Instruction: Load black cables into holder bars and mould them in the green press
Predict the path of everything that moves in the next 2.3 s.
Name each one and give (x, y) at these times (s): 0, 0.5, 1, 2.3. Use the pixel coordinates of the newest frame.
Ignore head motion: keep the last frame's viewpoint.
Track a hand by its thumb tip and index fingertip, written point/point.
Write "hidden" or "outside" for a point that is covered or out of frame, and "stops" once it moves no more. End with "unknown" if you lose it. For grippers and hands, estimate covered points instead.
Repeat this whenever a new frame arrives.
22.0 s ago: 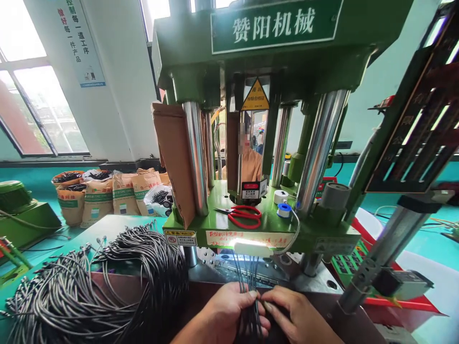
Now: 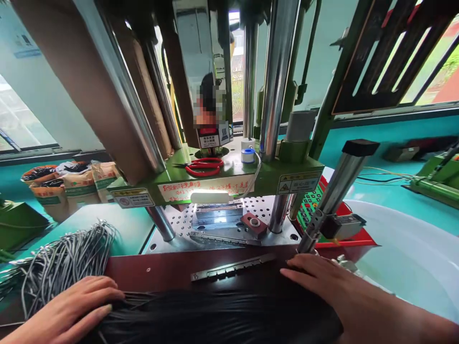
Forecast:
large bundle of black cables with metal plugs: (204, 315) outside stops
right hand: outside/(291, 274) (307, 307)/(286, 267) (262, 307)/(252, 276) (240, 295)/(239, 295)

